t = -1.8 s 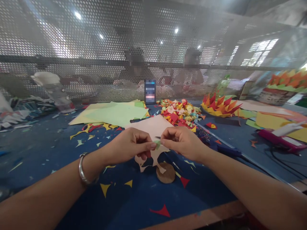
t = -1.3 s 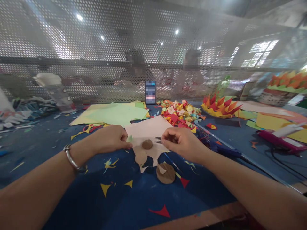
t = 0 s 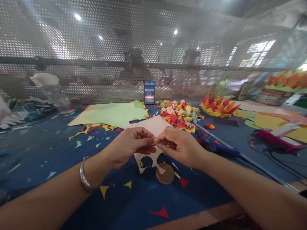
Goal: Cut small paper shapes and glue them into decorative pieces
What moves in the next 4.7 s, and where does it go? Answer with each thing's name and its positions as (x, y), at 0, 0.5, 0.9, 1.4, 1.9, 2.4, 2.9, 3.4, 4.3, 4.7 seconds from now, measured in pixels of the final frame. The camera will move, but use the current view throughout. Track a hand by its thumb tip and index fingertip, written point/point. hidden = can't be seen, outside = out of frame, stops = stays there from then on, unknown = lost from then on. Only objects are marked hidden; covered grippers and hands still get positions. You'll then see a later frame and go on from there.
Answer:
small peach paper circle: (154, 141) (157, 141) (156, 140) (157, 141) (157, 141) (156, 146) (157, 148) (156, 147) (153, 143) (155, 140)
left hand: (158, 140)/(153, 141) (161, 143)/(158, 143) (158, 143)/(157, 144) (153, 144)/(155, 146) (155, 145)/(155, 147) (150, 152)/(150, 152) (155, 152)/(151, 153) (154, 152)/(148, 154) (156, 141)/(154, 143) (157, 135)/(153, 141)
right hand: (160, 147)/(157, 146) (159, 143)/(162, 144) (159, 142)/(160, 144) (160, 146)/(161, 147) (162, 146)/(162, 147) (162, 149)/(161, 150) (163, 152)/(163, 151) (162, 150)/(163, 150) (162, 145)/(163, 145) (162, 144)/(158, 141)

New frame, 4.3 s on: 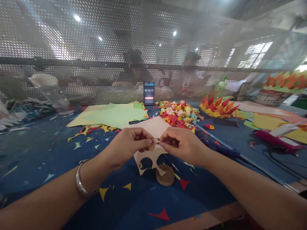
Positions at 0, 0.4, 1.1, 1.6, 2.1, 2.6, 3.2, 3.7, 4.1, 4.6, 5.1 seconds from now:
small peach paper circle: (153, 144) (155, 141) (157, 141) (159, 143) (159, 144) (157, 144) (156, 145) (157, 146) (157, 147) (141, 136) hidden
left hand: (156, 142)/(154, 144) (156, 136)/(153, 142) (160, 141)/(156, 139) (161, 146)/(159, 144) (158, 147)/(160, 146) (161, 147)/(158, 142) (162, 150)/(155, 144) (161, 150)/(158, 146) (160, 150)/(158, 146) (144, 136)/(141, 137) (135, 133)/(135, 133)
right hand: (162, 146)/(163, 146) (162, 145)/(158, 142) (160, 143)/(160, 145) (161, 145)/(162, 146) (161, 145)/(161, 145) (161, 145)/(161, 147) (157, 147)/(161, 148) (158, 147)/(162, 150) (158, 146)/(161, 149) (160, 141)/(162, 144) (161, 143)/(163, 145)

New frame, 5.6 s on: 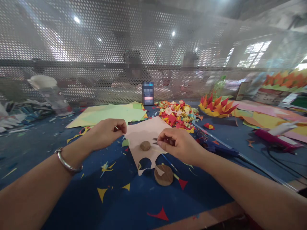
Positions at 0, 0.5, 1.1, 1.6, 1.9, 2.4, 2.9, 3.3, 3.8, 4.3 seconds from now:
small folded green paper piece: (125, 143) (133, 135) (155, 145) (156, 148) (156, 149) (157, 151) (157, 147) stops
left hand: (124, 133)/(125, 135) (131, 138)/(129, 139) (152, 147)/(153, 147) (152, 150)/(154, 151) (154, 150)/(156, 151) (153, 152)/(156, 153) (155, 147)/(155, 144) (156, 145)/(153, 141) (153, 147)/(156, 137) (152, 149)/(156, 137)
right hand: (160, 144)/(160, 146) (159, 144)/(160, 147) (158, 142)/(158, 144) (158, 145)/(159, 147) (160, 149)/(160, 149) (161, 151)/(161, 150) (160, 144)/(163, 144) (161, 144)/(163, 145) (164, 147)/(164, 147) (164, 146)/(163, 147)

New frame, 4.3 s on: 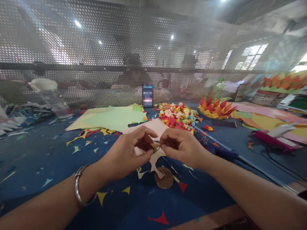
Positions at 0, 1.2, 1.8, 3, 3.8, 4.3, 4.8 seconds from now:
left hand: (153, 152)/(156, 139) (150, 151)/(152, 152) (153, 150)/(153, 148) (158, 144)/(148, 122) (154, 147)/(151, 120) (155, 148)/(152, 120) (157, 147)/(153, 126)
right hand: (164, 149)/(163, 150) (160, 148)/(158, 149) (160, 148)/(160, 149) (162, 146)/(161, 147) (157, 150)/(162, 149) (158, 146)/(162, 149) (160, 145)/(164, 148)

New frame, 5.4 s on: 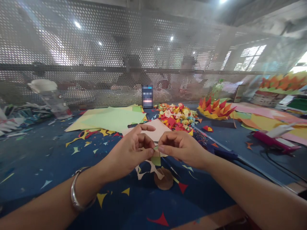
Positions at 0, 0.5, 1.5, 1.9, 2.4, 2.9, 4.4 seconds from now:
small folded green paper piece: (156, 159) (155, 158) (155, 149) (157, 150) (156, 149) (156, 147) (156, 144)
left hand: (156, 150)/(155, 131) (156, 149)/(155, 134) (156, 142)/(151, 127) (156, 139)/(151, 126) (156, 140)/(150, 126) (156, 139)/(151, 130) (158, 147)/(153, 128)
right hand: (157, 151)/(162, 151) (157, 150)/(161, 152) (156, 153)/(156, 143) (157, 150)/(155, 143) (159, 143)/(159, 145) (160, 145)/(157, 146) (161, 147)/(159, 150)

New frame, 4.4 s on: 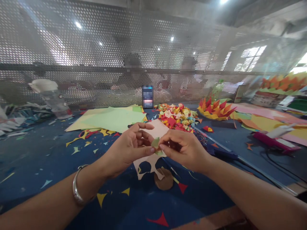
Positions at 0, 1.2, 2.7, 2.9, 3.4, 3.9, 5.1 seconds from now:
small folded green paper piece: (156, 144) (156, 151) (153, 144) (152, 146) (153, 147) (156, 146) (151, 135)
dark blue hot glue gun: (223, 155) (223, 155) (223, 155) (223, 155) (223, 155) (223, 155) (217, 150)
left hand: (158, 147)/(153, 128) (156, 147)/(154, 130) (156, 143)/(143, 139) (155, 146)/(143, 141) (155, 147)/(142, 141) (158, 148)/(148, 137) (151, 142)/(149, 137)
right hand: (161, 147)/(159, 150) (160, 147)/(160, 149) (159, 146)/(160, 148) (158, 148)/(159, 149) (159, 149)/(157, 149) (161, 144)/(162, 150) (217, 152)/(211, 144)

